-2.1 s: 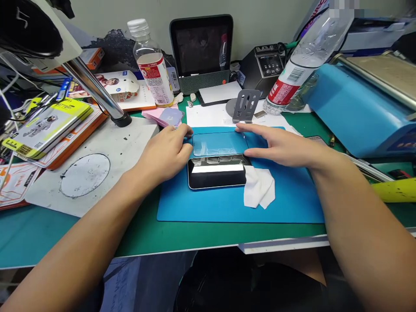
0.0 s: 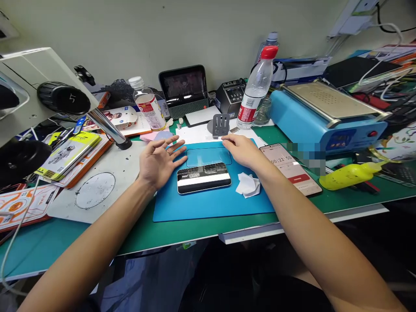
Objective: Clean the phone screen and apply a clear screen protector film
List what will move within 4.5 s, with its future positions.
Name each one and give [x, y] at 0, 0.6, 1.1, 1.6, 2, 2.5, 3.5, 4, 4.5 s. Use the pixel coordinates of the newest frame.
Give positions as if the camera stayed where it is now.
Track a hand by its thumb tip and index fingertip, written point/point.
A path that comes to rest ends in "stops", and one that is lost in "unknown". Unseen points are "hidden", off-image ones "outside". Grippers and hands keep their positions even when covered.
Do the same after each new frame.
clear screen protector: [208, 157] [208, 157] [208, 157] [208, 157] [208, 152] [205, 144] [209, 153] [211, 159] [208, 169]
left hand: [165, 139]/[181, 135] [166, 136]/[179, 134] [162, 133]/[179, 134] [175, 139]/[183, 137] [156, 129]/[180, 133] [201, 163]/[191, 133] [204, 170]/[200, 149] [203, 177]/[198, 158] [195, 205]/[194, 164]
right hand: [224, 141]/[220, 138] [223, 134]/[218, 135] [225, 131]/[219, 135] [212, 148]/[212, 139] [207, 159]/[208, 139] [202, 157]/[200, 131] [224, 155]/[222, 119] [227, 165]/[223, 137] [228, 178]/[223, 143]

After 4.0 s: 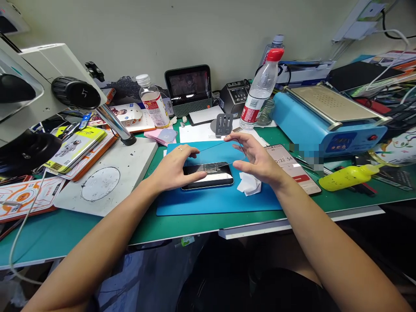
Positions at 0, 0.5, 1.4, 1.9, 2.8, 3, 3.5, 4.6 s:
clear screen protector: [215, 155] [212, 165] [204, 171] stops
left hand: [207, 173]/[201, 155] [198, 199]/[198, 161] [185, 188]/[185, 166] stops
right hand: [231, 162]/[228, 135] [232, 175]/[227, 140] [224, 178]/[217, 148] [221, 179]/[214, 150] [221, 182]/[214, 159] [222, 182]/[216, 157] stops

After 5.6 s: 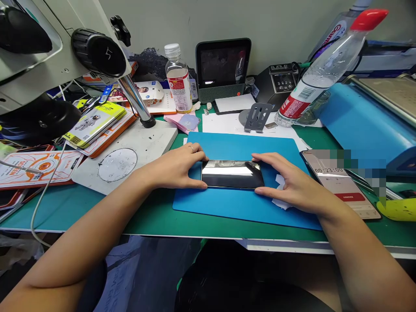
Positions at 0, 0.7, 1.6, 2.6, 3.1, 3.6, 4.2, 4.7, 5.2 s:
left hand: [207, 187]/[208, 162] [207, 186]/[208, 163] [208, 186]/[208, 163] [206, 158]/[207, 162] [200, 158]/[204, 158] [201, 159]/[202, 157] [188, 160]/[211, 160] [191, 165]/[217, 160] [192, 166]/[217, 161]

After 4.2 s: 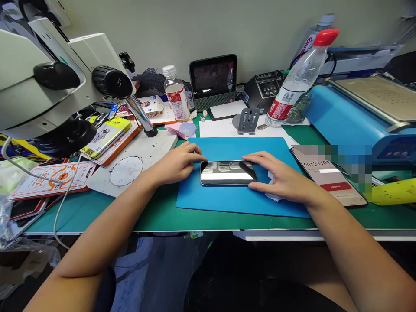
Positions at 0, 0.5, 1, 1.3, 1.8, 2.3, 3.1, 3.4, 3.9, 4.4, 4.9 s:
left hand: [187, 163]/[208, 162] [190, 167]/[213, 161] [191, 168]/[214, 162] [190, 165]/[213, 155] [195, 173]/[210, 160] [202, 169]/[211, 161] [203, 172]/[213, 162] [205, 178]/[214, 162] stops

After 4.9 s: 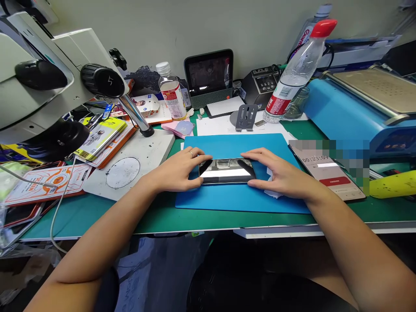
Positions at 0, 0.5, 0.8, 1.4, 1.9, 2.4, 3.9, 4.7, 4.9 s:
white cleaning cloth: [272, 185] [272, 185] [272, 185] [272, 185] [272, 185] [272, 185] [272, 185] [271, 182] [267, 171]
left hand: [201, 178]/[212, 159] [201, 179]/[212, 158] [205, 184]/[211, 160] [207, 186]/[212, 161] [208, 186]/[212, 161] [209, 188]/[209, 160] [205, 184]/[207, 163] stops
right hand: [247, 181]/[237, 155] [246, 181]/[237, 155] [247, 181]/[238, 154] [247, 182]/[238, 155] [247, 182]/[238, 155] [246, 183]/[237, 155] [245, 184]/[235, 159] [273, 179]/[265, 176] [278, 158]/[268, 152]

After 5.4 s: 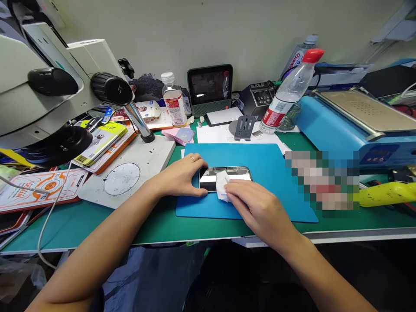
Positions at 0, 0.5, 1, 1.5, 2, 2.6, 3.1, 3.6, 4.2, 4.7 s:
white cleaning cloth: [224, 185] [221, 180] [224, 180] [212, 184] [209, 182] [215, 181] [243, 178] [224, 179] [243, 182] [226, 177]
left hand: [207, 192]/[208, 172] [218, 182]/[214, 175] [214, 175]/[214, 179] [202, 167]/[213, 166] [197, 162]/[206, 158] [205, 166]/[211, 161] [215, 195]/[221, 169] [215, 206]/[222, 163] [214, 194]/[222, 168] [214, 180]/[217, 162]
right hand: [230, 198]/[223, 196] [221, 172]/[214, 177] [226, 181]/[215, 179] [222, 188]/[207, 181] [212, 195]/[203, 182] [190, 204]/[209, 171] [223, 198]/[239, 169] [196, 209]/[215, 168] [225, 207]/[234, 170] [198, 207]/[216, 166]

